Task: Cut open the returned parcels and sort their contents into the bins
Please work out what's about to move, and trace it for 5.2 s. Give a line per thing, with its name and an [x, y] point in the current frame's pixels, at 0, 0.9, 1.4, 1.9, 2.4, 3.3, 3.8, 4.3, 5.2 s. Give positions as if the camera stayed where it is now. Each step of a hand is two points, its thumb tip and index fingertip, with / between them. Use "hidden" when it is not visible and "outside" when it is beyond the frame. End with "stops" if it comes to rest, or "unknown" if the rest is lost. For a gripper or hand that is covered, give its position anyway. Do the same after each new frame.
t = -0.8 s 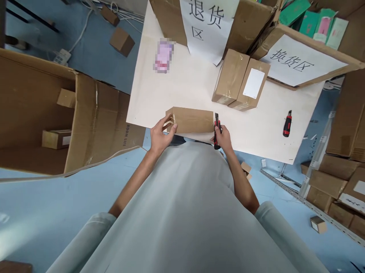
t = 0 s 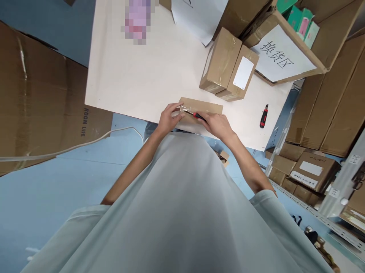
small taped cardboard box: [200, 111] [196, 111] [201, 112] [195, 114] [192, 111] [207, 108] [206, 107] [206, 106] [209, 108]
red and black utility knife: [198, 116] [194, 111] [231, 119] [221, 123] [221, 115] [208, 123] [197, 117] [196, 120] [195, 127]
left hand: [185, 115]/[183, 103] [186, 115]/[184, 103] [186, 114]/[184, 103] [177, 113]/[175, 102] [172, 114]/[171, 103] [200, 99]/[197, 95] [199, 100]/[197, 96] [198, 99]/[197, 96] [196, 99]/[196, 95]
right hand: [200, 119]/[197, 113] [200, 114]/[195, 108] [231, 121]/[231, 119] [221, 124]/[218, 121] [219, 118]/[216, 116] [208, 127]/[207, 117] [198, 122]/[200, 112] unknown

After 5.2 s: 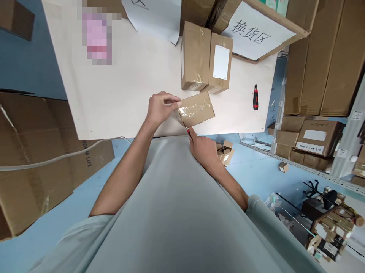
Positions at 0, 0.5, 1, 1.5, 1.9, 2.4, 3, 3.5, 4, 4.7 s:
red and black utility knife: [188, 131] [214, 134] [214, 135] [226, 138] [220, 136] [215, 139] [301, 131] [269, 119] [259, 106] [282, 127]
left hand: [181, 104]/[180, 100] [182, 106]/[181, 103] [182, 105]/[180, 103] [183, 107]/[180, 104] [182, 106]/[180, 103] [182, 106]/[179, 104] [213, 114]/[213, 103] [212, 117]/[213, 108] [212, 117]/[214, 107] [210, 116]/[213, 113]
right hand: [194, 139]/[190, 128] [196, 137]/[193, 123] [194, 136]/[191, 123] [203, 134]/[193, 122] [195, 132]/[192, 120] [197, 141]/[191, 128] [230, 121]/[226, 117] [218, 119]/[217, 111] [216, 117]/[218, 107] [221, 129]/[218, 123]

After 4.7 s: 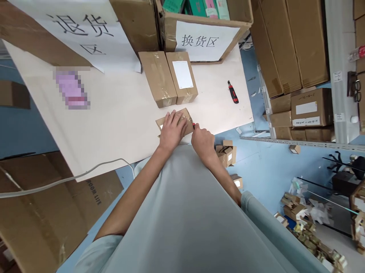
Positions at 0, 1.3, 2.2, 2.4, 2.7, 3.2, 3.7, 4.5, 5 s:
small taped cardboard box: [176, 123] [174, 124] [153, 135] [164, 128] [164, 126] [164, 125] [166, 126] [163, 126] [163, 128]
left hand: [187, 124]/[190, 120] [184, 124]/[184, 119] [131, 152]/[130, 139] [140, 143]/[140, 133] [142, 139]/[142, 133] [147, 138]/[143, 136] [145, 132]/[145, 132] [156, 136]/[137, 129] [159, 141]/[141, 134]
right hand: [199, 134]/[197, 128] [200, 135]/[198, 129] [185, 125]/[183, 124] stops

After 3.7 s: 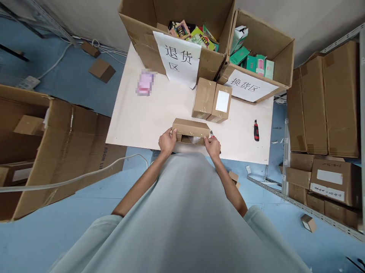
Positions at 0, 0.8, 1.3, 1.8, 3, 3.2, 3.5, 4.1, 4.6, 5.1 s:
white translucent wrapping sheet: hidden [190, 133] [190, 133] [190, 133] [180, 131] [182, 133] [183, 134] [188, 132] [159, 116] [142, 126]
blue and yellow picture booklet: hidden hidden hidden hidden hidden hidden hidden hidden [156, 110] [141, 123]
left hand: [175, 130]/[174, 130] [181, 136]/[170, 124] [181, 141]/[170, 130] [187, 139]/[190, 136] [190, 137]/[195, 134] [189, 138]/[194, 138] [187, 138]/[193, 139] [188, 130]/[188, 129] [147, 107]/[134, 94] [138, 129]/[131, 121]
right hand: [205, 136]/[205, 145] [203, 121]/[206, 125] [203, 118]/[206, 124] [192, 134]/[190, 135] [195, 147]/[192, 144] [195, 147]/[191, 144] [194, 146]/[191, 144] [191, 147]/[195, 135] [157, 121]/[159, 121] [137, 131]/[142, 123]

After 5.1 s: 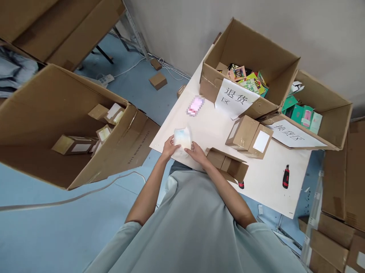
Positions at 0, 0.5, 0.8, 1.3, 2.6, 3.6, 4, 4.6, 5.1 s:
small taped cardboard box: [226, 166] [226, 166] [226, 167] [254, 169] [256, 165] stops
white translucent wrapping sheet: [182, 141] [183, 142] [183, 142] [183, 142] [195, 148] [188, 150] [189, 150] [200, 153] [196, 152]
blue and yellow picture booklet: [182, 138] [182, 143] [182, 143] [182, 143] [194, 146] [179, 141] [178, 140] [191, 140] [185, 138]
left hand: [182, 145]/[177, 135] [201, 148]/[201, 148] [215, 155]/[210, 157] [247, 159]/[243, 158] [192, 156]/[193, 146] [175, 145]/[179, 143] [181, 149]/[179, 140] [184, 142]/[188, 136] [187, 147]/[189, 136]
right hand: [183, 148]/[186, 141] [253, 164]/[252, 160] [246, 176]/[239, 172] [276, 184]/[265, 178] [196, 157]/[198, 154] [200, 156]/[205, 151] [195, 157]/[204, 153] [208, 163]/[217, 161] [209, 163]/[217, 161]

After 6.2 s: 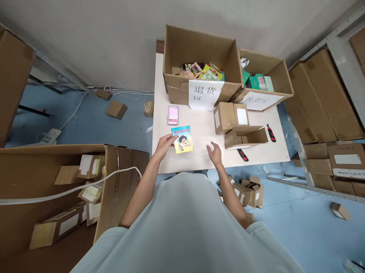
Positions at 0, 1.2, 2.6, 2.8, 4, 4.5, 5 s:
blue and yellow picture booklet: [182, 140] [214, 118] [216, 124] [219, 126] [214, 129] [209, 128] [201, 136]
left hand: [180, 136]/[176, 141] [213, 118]/[208, 116] [215, 123]/[211, 121] [215, 123]/[217, 122] [213, 125]/[209, 126] [203, 117]/[202, 128] [203, 136]/[199, 132]
right hand: [208, 145]/[210, 142] [226, 120]/[223, 118] [229, 122]/[227, 119] [233, 121]/[232, 122] [228, 129]/[224, 127] [228, 121]/[218, 129] [206, 136]/[206, 134]

